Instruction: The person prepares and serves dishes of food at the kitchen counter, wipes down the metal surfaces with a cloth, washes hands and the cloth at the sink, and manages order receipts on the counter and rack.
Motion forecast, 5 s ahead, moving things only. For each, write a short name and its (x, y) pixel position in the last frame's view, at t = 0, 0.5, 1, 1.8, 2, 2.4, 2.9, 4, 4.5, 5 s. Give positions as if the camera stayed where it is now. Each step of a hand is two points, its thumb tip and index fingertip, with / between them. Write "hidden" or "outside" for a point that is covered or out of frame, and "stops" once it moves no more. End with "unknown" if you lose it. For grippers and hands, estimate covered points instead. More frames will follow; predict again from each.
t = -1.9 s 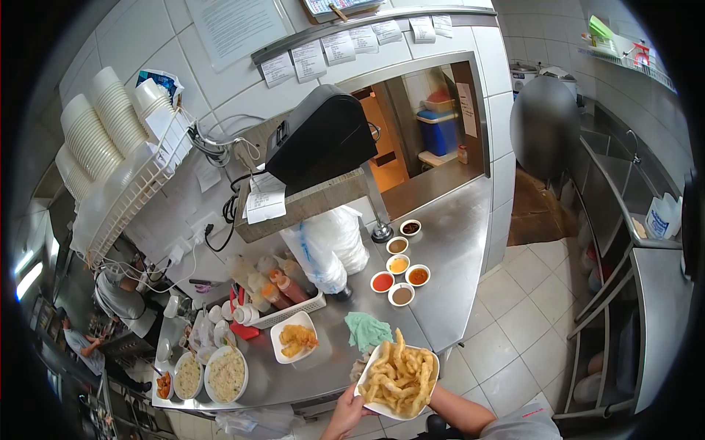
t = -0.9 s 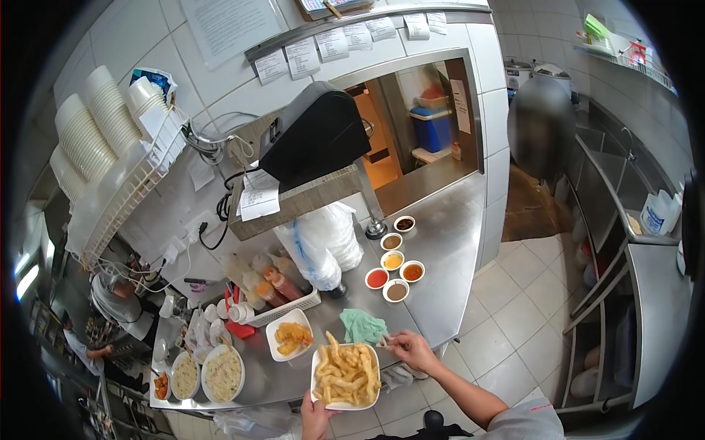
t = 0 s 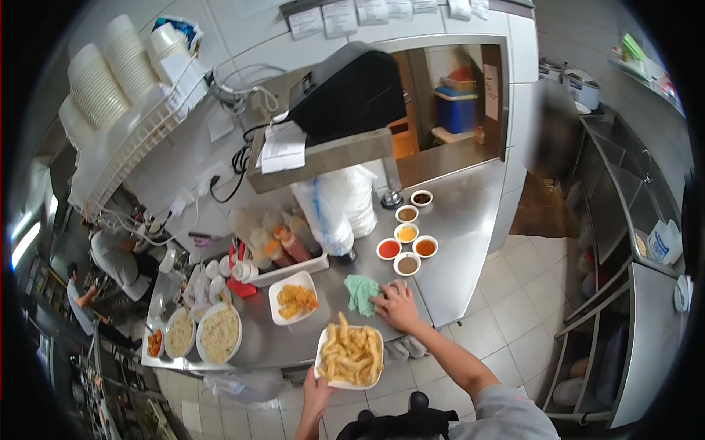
white square dish of fries: (350, 355) (326, 376) (282, 387) (257, 370) (258, 362) (263, 350) (275, 323) stops
white square dish of fried shrimp: (293, 298) (293, 298) (293, 298) (293, 298) (293, 298) (297, 299) (399, 247) (459, 197) stops
white bowl of fried rice: (180, 333) (180, 333) (180, 333) (180, 333) (180, 333) (180, 333) (180, 333) (180, 333) (164, 347) (279, 323)
left hand: (324, 377)/(325, 363) (306, 398)/(305, 386) (273, 411)/(268, 399) (245, 390)/(242, 380) (245, 381)/(244, 372) (249, 369)/(249, 361) (258, 341)/(262, 335) (182, 351)/(182, 346) (171, 375)/(167, 370) (271, 376)/(269, 365)
right hand: (379, 309)/(375, 301) (375, 315)/(373, 310) (307, 335)/(307, 334) (244, 315)/(249, 317) (298, 330)/(303, 335) (304, 312)/(306, 312) (420, 255)/(420, 263) (507, 237)/(507, 240) (419, 236)/(419, 229) (389, 191)/(389, 178)

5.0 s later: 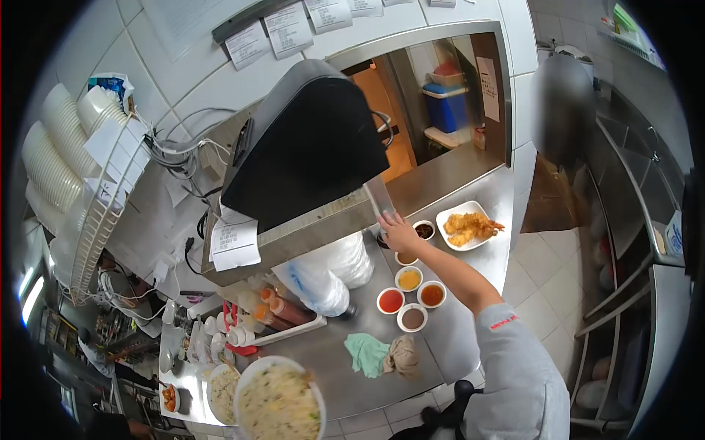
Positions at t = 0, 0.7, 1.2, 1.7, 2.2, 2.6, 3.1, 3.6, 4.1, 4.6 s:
white bowl of fried rice: (279, 403) (442, 171) (417, 180) stops
white paper order receipt: (366, 7) (366, 7) (366, 7) outside outside (399, 52) (472, 280) stops
left hand: outside/(277, 439) (439, 199)/(440, 195) (415, 196)/(417, 195) (414, 195)/(419, 195) (423, 211)/(420, 209) (472, 250)/(468, 245) (481, 297)/(467, 283) (481, 302)/(464, 285) unknown
right hand: (383, 232)/(381, 215) (497, 139)/(486, 156) (455, 56)/(449, 54) (383, 11)/(384, 7) (381, 9)/(390, 3) (418, 43)/(412, 40) (496, 279)/(491, 276) (495, 281)/(489, 279) (497, 295)/(487, 294) (484, 282)/(475, 262)

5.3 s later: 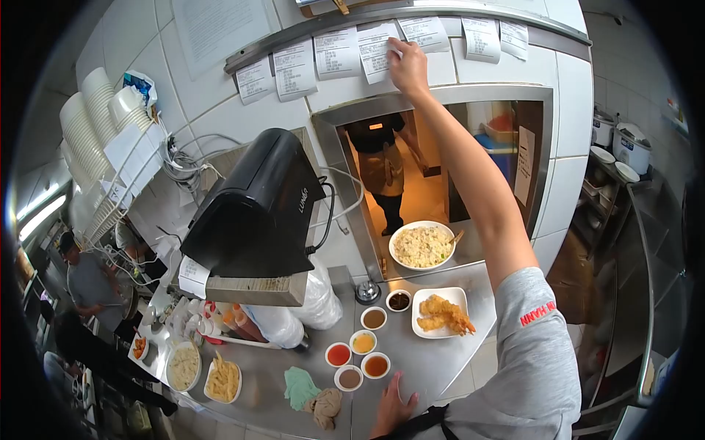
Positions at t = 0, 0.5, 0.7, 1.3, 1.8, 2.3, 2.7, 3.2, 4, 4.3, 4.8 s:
left hand: (417, 395)/(396, 374) (413, 395)/(395, 378) (412, 398)/(396, 378) (415, 396)/(397, 375) (414, 395)/(398, 375) (416, 395)/(404, 377) (416, 397)/(403, 377) (410, 397)/(405, 383) (328, 413)/(311, 407) (318, 415)/(303, 409) (321, 417)/(305, 409)
right hand: (390, 51)/(389, 39) (343, 52)/(336, 44) (344, 59)/(331, 52) (360, 54)/(353, 46) (359, 63)/(346, 49) (420, 51)/(418, 31) (446, 43)/(448, 22) (455, 36)/(450, 21) (492, 113)/(488, 93) (473, 85)/(465, 52) (472, 82)/(464, 53)

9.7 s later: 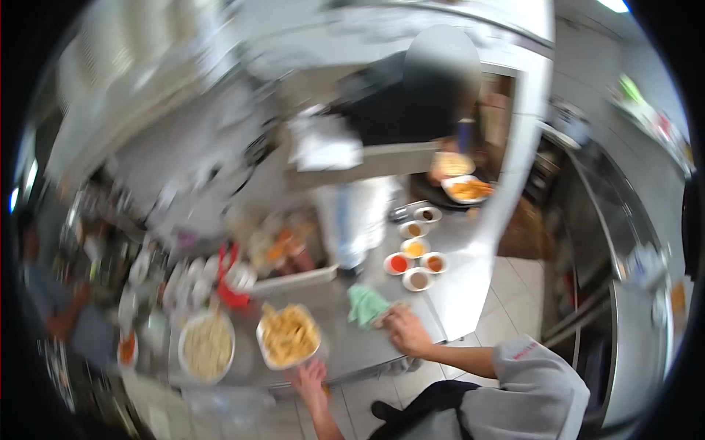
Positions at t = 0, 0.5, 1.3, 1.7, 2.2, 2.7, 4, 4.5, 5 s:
white dish of orange glazed chicken: (128, 349) (128, 349) (128, 349) (128, 349) (128, 349) (128, 349) (127, 354) (169, 363) (360, 335)
green cloth: (366, 305) (366, 305) (366, 305) (366, 305) (366, 305) (366, 305) (366, 305) (360, 300) (403, 319)
brown cloth: (391, 316) (397, 320) (397, 320) (397, 320) (397, 320) (397, 320) (397, 320) (400, 319) (427, 325)
left hand: (305, 369)/(298, 362) (447, 407)/(444, 403) (519, 396)/(521, 389) (515, 397)/(523, 385) outside outside (125, 367)/(131, 367) (158, 386)/(164, 383) (336, 359)/(343, 356)
right hand: (395, 333)/(389, 319) (418, 408)/(415, 393) (468, 422)/(465, 418) (472, 422)/(469, 419) (625, 359)/(633, 350) (516, 402)/(507, 398) (359, 342)/(363, 341) (356, 320)/(356, 304) (415, 331)/(414, 324)

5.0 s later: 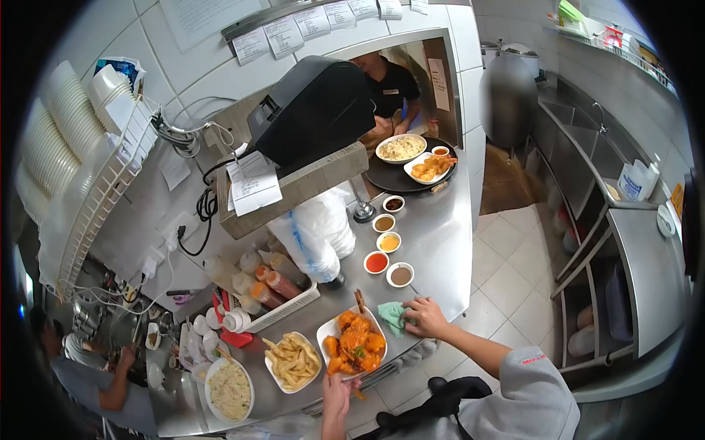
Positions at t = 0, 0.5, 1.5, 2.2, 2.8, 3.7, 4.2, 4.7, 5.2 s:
white dish of orange glazed chicken: (352, 344) (348, 327) (337, 332) (337, 332) (337, 332) hidden hidden hidden hidden
green cloth: (393, 316) (384, 321) (407, 329) (404, 353) (552, 245) (574, 109) (577, 96) (586, 115) (589, 121)
brown cloth: (419, 316) (423, 323) (431, 338) (425, 347) (536, 274) (569, 132) (569, 99) (581, 120) (584, 126)
left hand: (337, 371)/(344, 367) (339, 363)/(340, 356) (375, 385)/(371, 375) (415, 362)/(417, 355) (532, 272)/(533, 262) (574, 111)/(573, 109) (575, 89)/(577, 90) (588, 113)/(588, 112) (587, 117)/(589, 119)
right hand: (407, 325)/(404, 319) (393, 332)/(387, 320) (419, 328)/(417, 325) (414, 350)/(412, 345) (560, 239)/(552, 238) (576, 101)/(575, 98) (574, 83)/(575, 84) (598, 132)/(600, 135) (591, 122)/(588, 121)

